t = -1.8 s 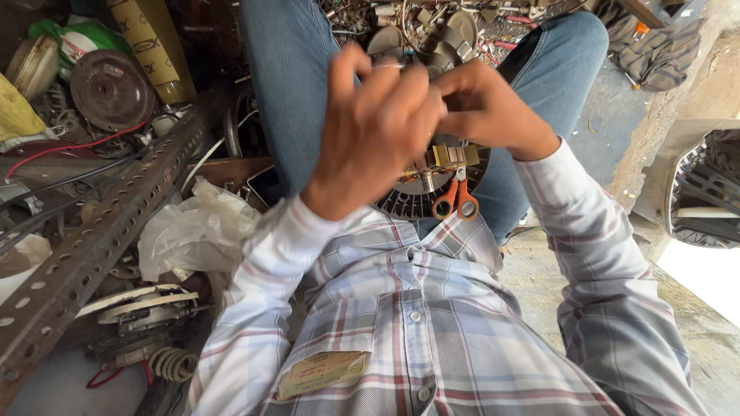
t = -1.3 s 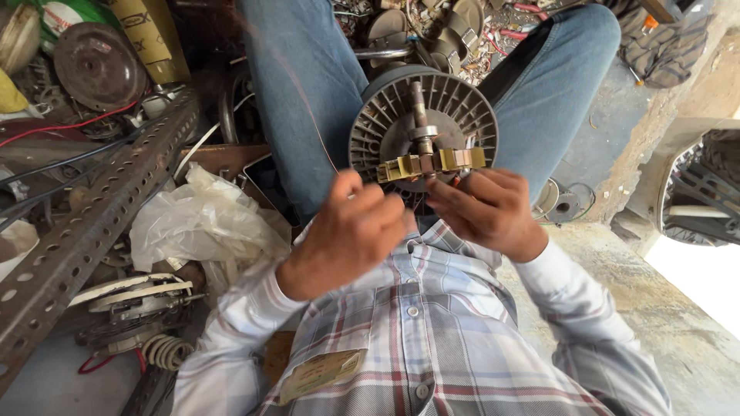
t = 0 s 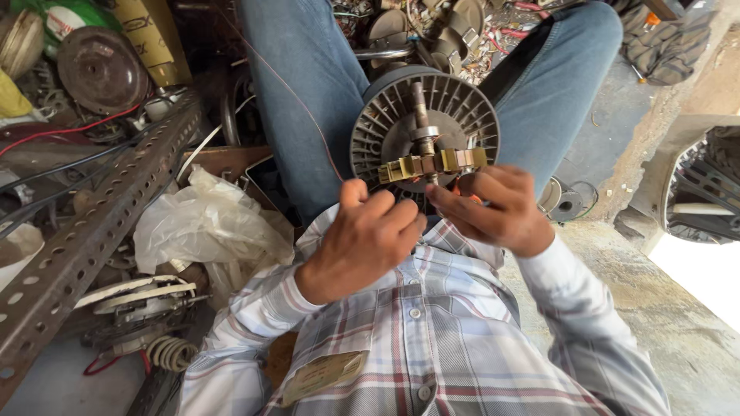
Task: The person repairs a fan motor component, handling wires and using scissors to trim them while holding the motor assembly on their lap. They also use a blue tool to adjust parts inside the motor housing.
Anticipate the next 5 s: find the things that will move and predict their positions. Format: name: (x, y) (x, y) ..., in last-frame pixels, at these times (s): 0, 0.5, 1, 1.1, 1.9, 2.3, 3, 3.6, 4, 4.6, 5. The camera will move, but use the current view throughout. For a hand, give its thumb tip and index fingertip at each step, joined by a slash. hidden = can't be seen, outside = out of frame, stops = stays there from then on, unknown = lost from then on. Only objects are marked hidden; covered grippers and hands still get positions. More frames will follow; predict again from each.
fan motor stator with shaft: (430, 163) (423, 161) (427, 159) (427, 160) (429, 169) (427, 170) (430, 172) (421, 168) (411, 165) (397, 168) (405, 169)
thin copper wire: (312, 118) (290, 75) (267, 31) (281, 43) (404, 122) (410, 129) (413, 139) hidden hidden hidden hidden
left hand: (416, 218)/(404, 228) (394, 104)/(377, 116) (409, 99)/(393, 103) (407, 100)/(392, 106) (404, 101)/(392, 108) (407, 105)/(394, 114) (413, 110)/(396, 118) (404, 111)/(391, 121) (400, 112)/(389, 125) stops
right hand: (435, 192)/(434, 192) (436, 202)/(437, 185) (455, 165)/(441, 129) (454, 166)/(439, 136) (439, 165)/(439, 144) (425, 198)/(421, 145) (423, 183)/(415, 157) (416, 190)/(412, 155) (422, 180)/(407, 158) (407, 178)/(391, 160) (412, 175)/(398, 158)

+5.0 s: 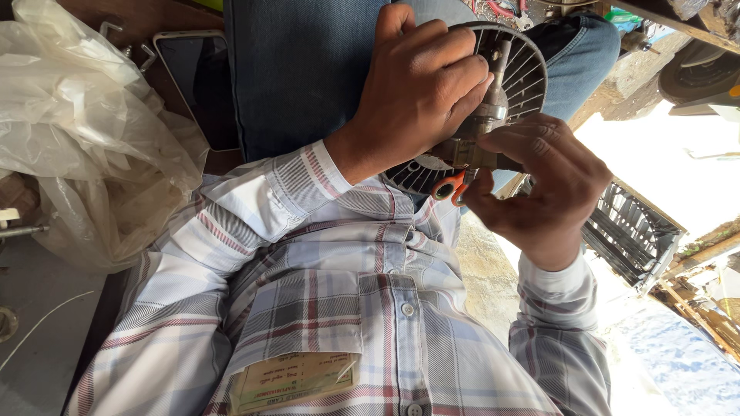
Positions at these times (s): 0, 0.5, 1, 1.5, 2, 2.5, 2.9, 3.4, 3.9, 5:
fan motor stator with shaft: (478, 150) (478, 149) (477, 151) (479, 152) (478, 153) (475, 152) (473, 152) (468, 152) (493, 159) (514, 170)
left hand: (485, 77)/(470, 82) (485, 76)/(472, 78) (486, 76)/(473, 80) (488, 78)/(471, 84) (486, 77)/(473, 82) (482, 78)/(468, 86) (485, 80)/(468, 85) (484, 77)/(472, 80) (497, 79)/(480, 79) (512, 93)/(492, 77)
right hand: (479, 160)/(486, 136) (485, 165)/(490, 135) (474, 164)/(488, 136) (481, 167)/(486, 140) (482, 166)/(486, 142) (483, 168)/(488, 143) (485, 167)/(487, 144) (478, 163)/(482, 146) (557, 166)/(517, 125) (569, 163)/(511, 118)

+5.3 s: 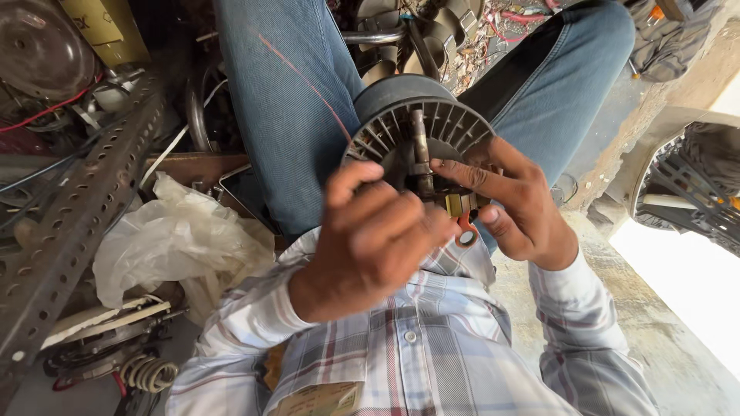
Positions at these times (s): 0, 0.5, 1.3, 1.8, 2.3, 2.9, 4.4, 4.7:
fan motor stator with shaft: (435, 201) (437, 209) (450, 179) (447, 180) (455, 164) (442, 160) (447, 151) (446, 159)
thin copper wire: (317, 92) (311, 121) (305, 133) hidden hidden (329, 146) (336, 147) hidden
left hand: (453, 226)/(442, 221) (450, 276)/(461, 264) (421, 206)/(420, 206) (434, 118)/(410, 115) (466, 188)/(444, 189) (433, 257)/(442, 242) (434, 235)/(425, 228) (422, 121)/(405, 123)
right hand: (492, 206)/(445, 160) (507, 208)/(450, 162) (447, 222)/(456, 200) (462, 211)/(479, 191) (451, 134)/(444, 126) (472, 156)/(474, 148) (452, 203)/(454, 183) (441, 226)/(450, 185)

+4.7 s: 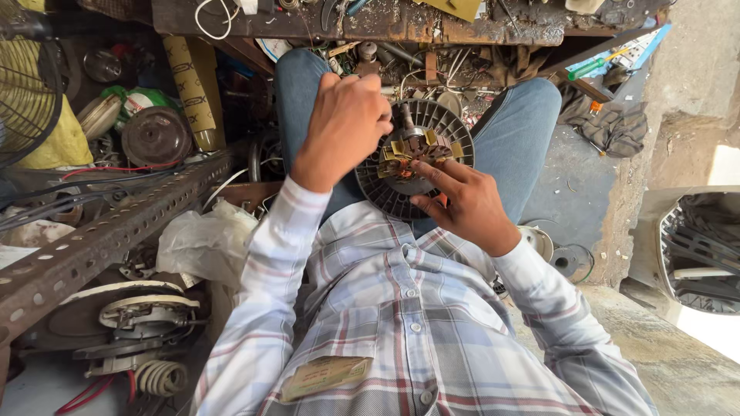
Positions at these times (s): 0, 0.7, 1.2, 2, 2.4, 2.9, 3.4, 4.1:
left hand: (394, 119)/(382, 119) (399, 115)/(383, 109) (399, 104)/(386, 100) (401, 201)/(406, 189) (396, 139)/(384, 135) (377, 132)/(374, 131) (381, 123)/(375, 122) (387, 110)/(372, 110)
right hand: (415, 201)/(417, 163) (411, 163)/(434, 110) (423, 137)/(438, 111) (431, 128)/(430, 117) (417, 196)/(414, 162) (412, 197)/(407, 162) (408, 191)/(407, 161) (409, 195)/(408, 169)

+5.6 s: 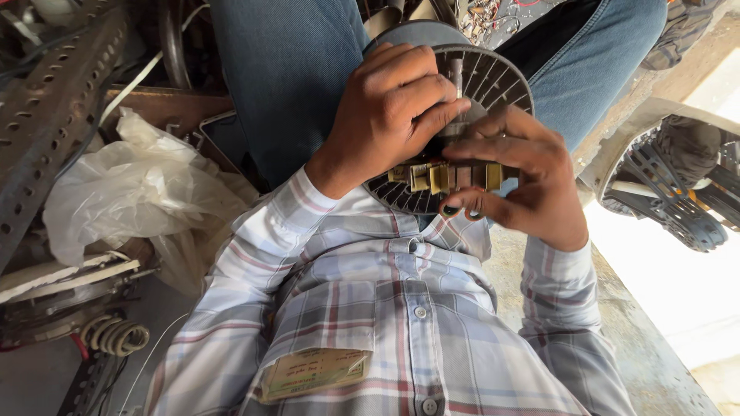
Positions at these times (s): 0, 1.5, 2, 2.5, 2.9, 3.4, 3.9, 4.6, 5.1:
fan motor stator with shaft: (451, 176) (444, 203) (443, 181) (455, 157) (452, 155) (451, 149) (451, 149) (442, 144) (456, 135)
left hand: (468, 103)/(444, 98) (461, 104)/(454, 106) (445, 238)/(449, 224) (431, 186)/(426, 189) (424, 122)/(412, 121) (422, 120)/(411, 121) (443, 66)/(426, 69) (420, 169)/(396, 112) (437, 159)/(430, 103)
right hand: (450, 205)/(453, 155) (456, 160)/(473, 142) (475, 152)/(472, 146) (450, 205)/(459, 183) (437, 208)/(449, 176) (437, 202)/(450, 174) (435, 204)/(452, 169) outside unknown

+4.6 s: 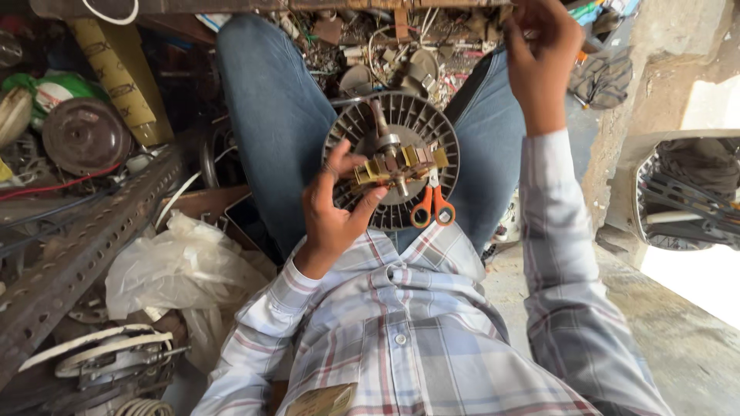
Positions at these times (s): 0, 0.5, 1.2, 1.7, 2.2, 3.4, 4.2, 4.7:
fan motor stator with shaft: (394, 164) (402, 154) (393, 151) stops
blue-handled screwdriver: hidden hidden (576, 189) (439, 238) (427, 230) (436, 223) (431, 223) (431, 227)
left hand: (381, 188)/(348, 144) (393, 177)/(371, 132) (396, 165)/(366, 126) (398, 166)/(378, 139) stops

